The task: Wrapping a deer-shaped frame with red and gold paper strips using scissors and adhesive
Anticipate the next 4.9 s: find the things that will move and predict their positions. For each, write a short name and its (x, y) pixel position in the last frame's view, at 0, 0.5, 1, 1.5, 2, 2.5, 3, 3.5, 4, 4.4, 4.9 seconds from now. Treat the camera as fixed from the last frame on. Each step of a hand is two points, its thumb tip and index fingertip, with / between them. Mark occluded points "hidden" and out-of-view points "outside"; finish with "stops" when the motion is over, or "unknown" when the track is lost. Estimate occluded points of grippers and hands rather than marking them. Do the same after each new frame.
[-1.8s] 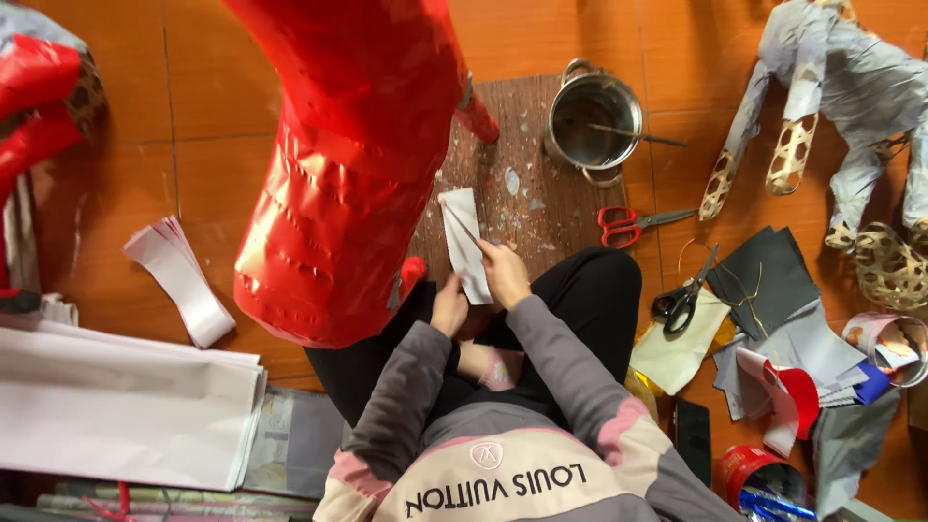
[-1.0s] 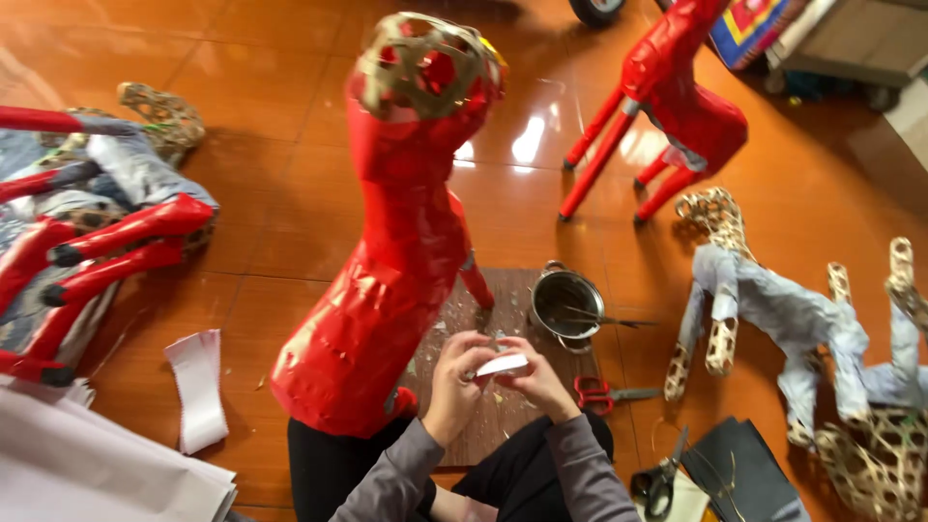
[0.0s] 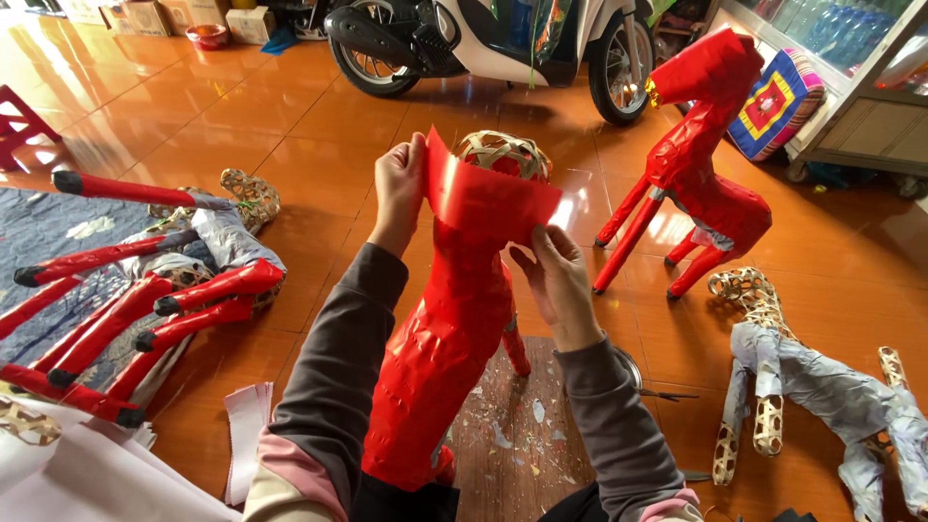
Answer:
red paper-covered deer frame: (452, 312) (452, 312) (452, 312) (452, 312) (452, 312) (452, 312) (452, 312) (452, 312) (452, 312) (461, 307) (495, 267)
red paper strip with white back: (490, 200) (481, 204) (481, 206) (475, 206) (470, 207) (477, 203) (478, 200) (477, 197) (468, 201) (468, 201) hidden
left hand: (416, 136)/(423, 167) (440, 140)/(447, 154) (428, 139)/(442, 135) (451, 151)/(457, 140) (448, 158)/(450, 153) (406, 163)/(443, 173) (421, 167)/(461, 179) (437, 209)/(452, 205) (308, 337)/(322, 338) outside/(415, 506) (443, 426)/(414, 393)
right hand: (537, 224)/(529, 240) (522, 225)/(517, 237) (525, 222)/(518, 233) (519, 220)/(512, 235) (508, 217)/(504, 217) (545, 219)/(553, 207) (544, 190)/(536, 189) (469, 269)/(491, 237) (512, 324)/(515, 294) (504, 357)/(491, 337) (491, 360)/(503, 348)

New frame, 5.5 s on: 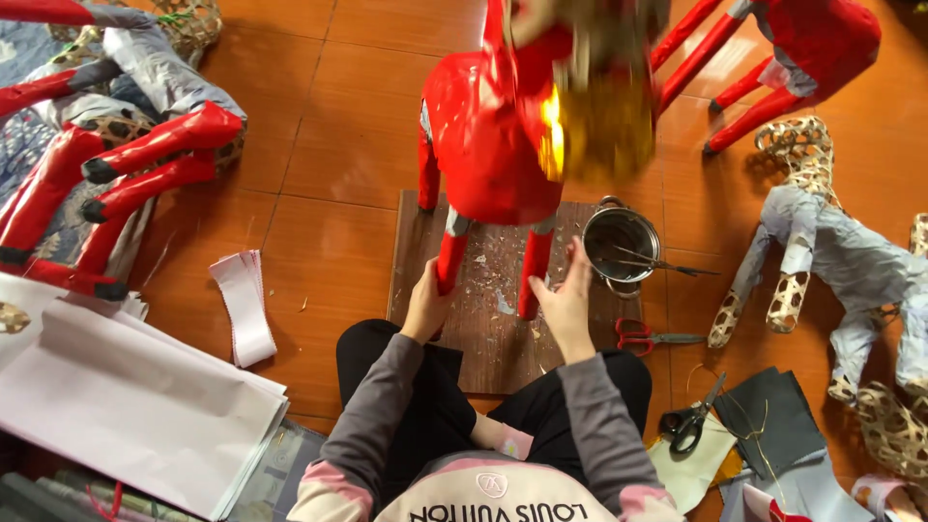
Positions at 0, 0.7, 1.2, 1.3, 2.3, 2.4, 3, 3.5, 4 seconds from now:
red paper-covered deer frame: (500, 138) (524, 112) (524, 127) stops
red-handled scissors: (650, 338) (650, 338) (650, 338) (650, 338) (650, 338) (650, 338) (650, 338) (666, 342) (674, 368)
bunch of white and red paper strips: hidden hidden hidden hidden (244, 321) (234, 313) (496, 379) (491, 329) (489, 350)
left hand: (459, 289)/(444, 259) (459, 244)/(451, 220) (347, 290)/(335, 280) (294, 328)/(290, 330) (255, 346)/(251, 340) (266, 328)/(263, 316) (507, 378)/(498, 316) (484, 294)/(483, 278) (460, 316)/(462, 319)
right hand: (533, 279)/(571, 237) (531, 243)/(547, 224) (544, 304)/(554, 285) (560, 329)/(555, 315) (572, 336)/(561, 328) (564, 338)/(556, 329) (489, 368)/(488, 356) (628, 329)/(625, 324) (657, 371)/(684, 366)

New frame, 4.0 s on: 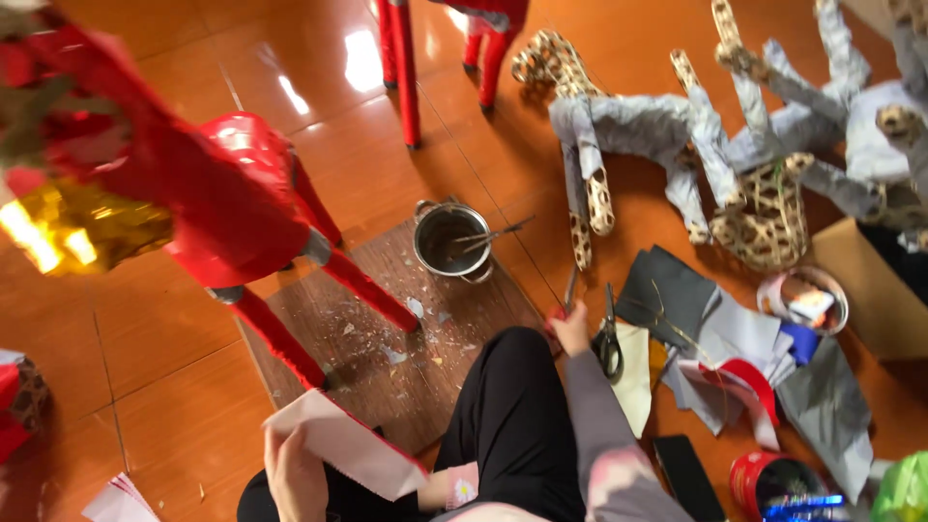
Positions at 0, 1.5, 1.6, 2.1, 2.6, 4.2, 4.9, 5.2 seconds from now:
red-handled scissors: (566, 307) (455, 456) (454, 455) (443, 458) (449, 420) (427, 452) hidden hidden
bunch of white and red paper strips: (348, 442) (333, 457) (354, 452) (338, 442) (341, 440) (331, 447) (342, 480) (362, 465)
left hand: (297, 433)/(300, 434) (338, 441)/(336, 411) (354, 442)/(354, 412) (327, 423)/(325, 394) (334, 423)/(323, 396) (341, 441)/(341, 458) (351, 435)/(353, 418) (370, 428)/(393, 423)
right hand: (547, 323)/(566, 303) (443, 476)/(415, 510) (441, 467)/(406, 500) (409, 511)/(417, 480) (402, 473)/(401, 438) (411, 473)/(386, 488) unknown

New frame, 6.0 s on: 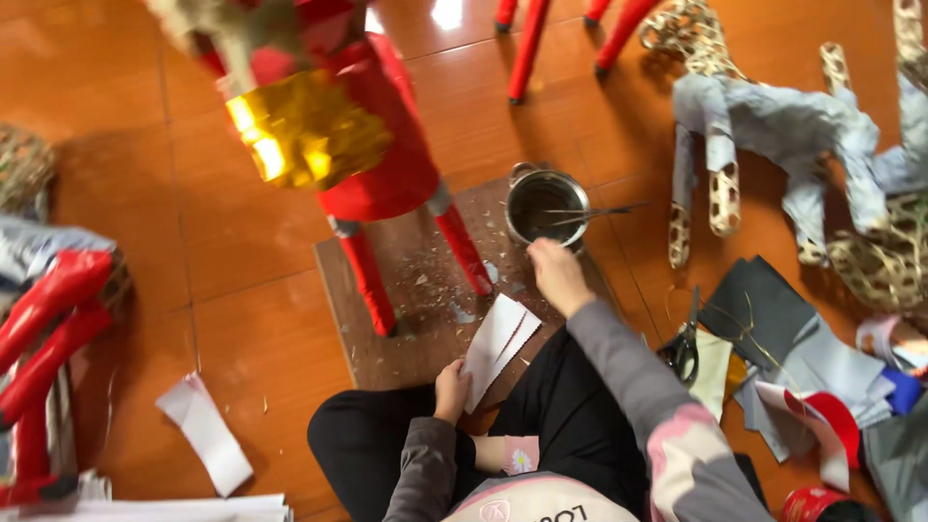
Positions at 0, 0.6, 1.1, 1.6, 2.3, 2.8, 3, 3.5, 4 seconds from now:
thin glue brush: (587, 216) (558, 221) (532, 245) (457, 318) (494, 382) (449, 321) (426, 316) (422, 313) (562, 242)
red paper strip with white back: hidden hidden (441, 336) (442, 337) (435, 330) (435, 333) (438, 336) (437, 339) (419, 332)
left hand: (472, 370)/(469, 358) (464, 361)/(469, 349) (437, 359)/(436, 351) (450, 361)/(443, 354) (435, 358)/(439, 360) (438, 361)/(437, 362) (443, 363)/(444, 360) (440, 370)/(445, 360) (441, 355)/(438, 351)
right hand: (535, 254)/(527, 251) (587, 232)/(587, 232) (548, 273)/(540, 273) (485, 339)/(472, 330) (525, 412)/(511, 398) (474, 353)/(457, 334) (452, 344)/(436, 329) (449, 344)/(433, 328) (578, 282)/(575, 266)

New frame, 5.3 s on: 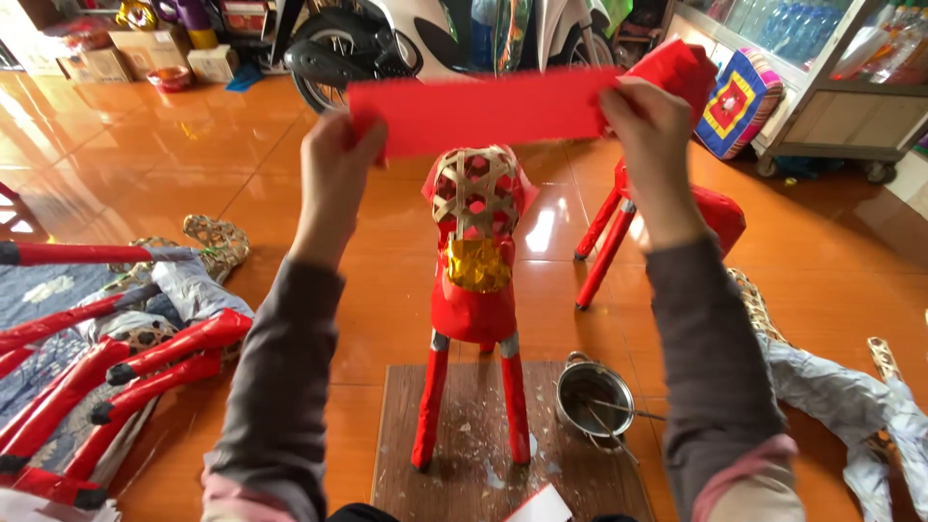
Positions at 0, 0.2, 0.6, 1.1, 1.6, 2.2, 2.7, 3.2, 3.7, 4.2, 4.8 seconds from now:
thin glue brush: (609, 431) (609, 431) (609, 431) (609, 431) (609, 431) (609, 431) (609, 431) (609, 431) (594, 411) (567, 423) (562, 431)
bunch of white and red paper strips: (539, 509) (539, 509) (539, 509) (539, 509) (539, 509) (539, 509) (539, 509) (539, 509) outside outside outside
red paper strip with white back: (486, 113) (472, 122) (479, 135) (477, 135) (478, 136) (482, 131) (483, 131) hidden hidden hidden hidden
left hand: (385, 123)/(379, 138) (375, 112)/(380, 90) (412, 164)/(424, 158) (430, 177)/(443, 176) (439, 187)/(448, 185) (432, 175)/(430, 161) (439, 181)/(425, 163) (433, 402)/(428, 396) outside outside (459, 517)/(455, 520)
right hand: (592, 92)/(590, 100) (562, 102)/(564, 81) (540, 167)/(529, 161) (529, 188)/(516, 180) (512, 191)/(505, 188) (534, 198)/(529, 168) (530, 219)/(523, 183) (516, 460)/(503, 446) (600, 443)/(603, 426) (576, 462)/(580, 452) (572, 476)/(556, 478)

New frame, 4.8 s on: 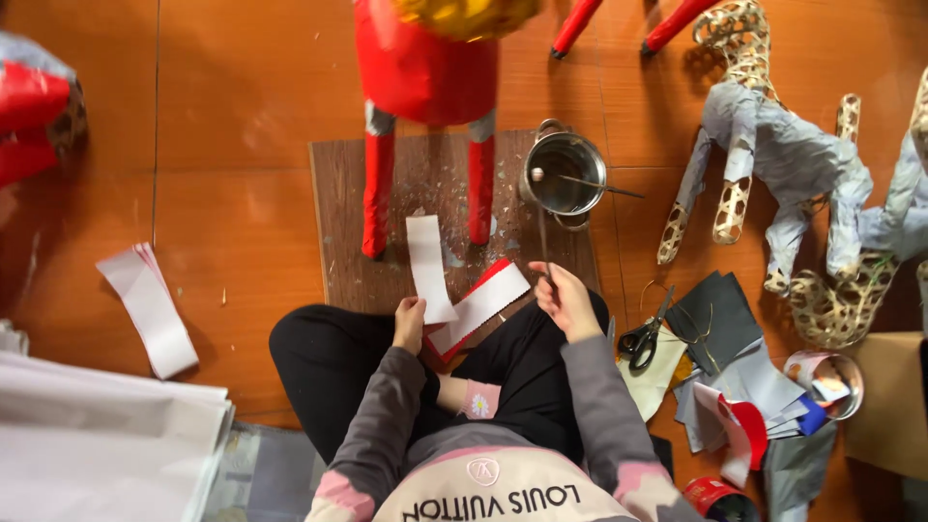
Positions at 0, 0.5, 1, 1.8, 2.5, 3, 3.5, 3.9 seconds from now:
red-handled scissors: (610, 336) (610, 336) (610, 336) (610, 336) (610, 336) (610, 336) (614, 361) (503, 346)
thin glue brush: (541, 220) (427, 252) (455, 330) (415, 242) (532, 208) (569, 206) stops
left hand: (425, 297)/(421, 298) (433, 306)/(428, 304) (429, 302)/(428, 303) (426, 301)/(421, 303) (429, 305)/(419, 307) (411, 318)/(404, 314) (433, 248)/(433, 239) (447, 235)/(444, 232)
right hand: (548, 265)/(530, 267) (457, 284)/(445, 269) (486, 360)/(475, 347) (441, 278)/(429, 258) (538, 276)/(535, 263) (619, 283)/(625, 270) (599, 379)/(620, 371) (486, 351)/(489, 342)

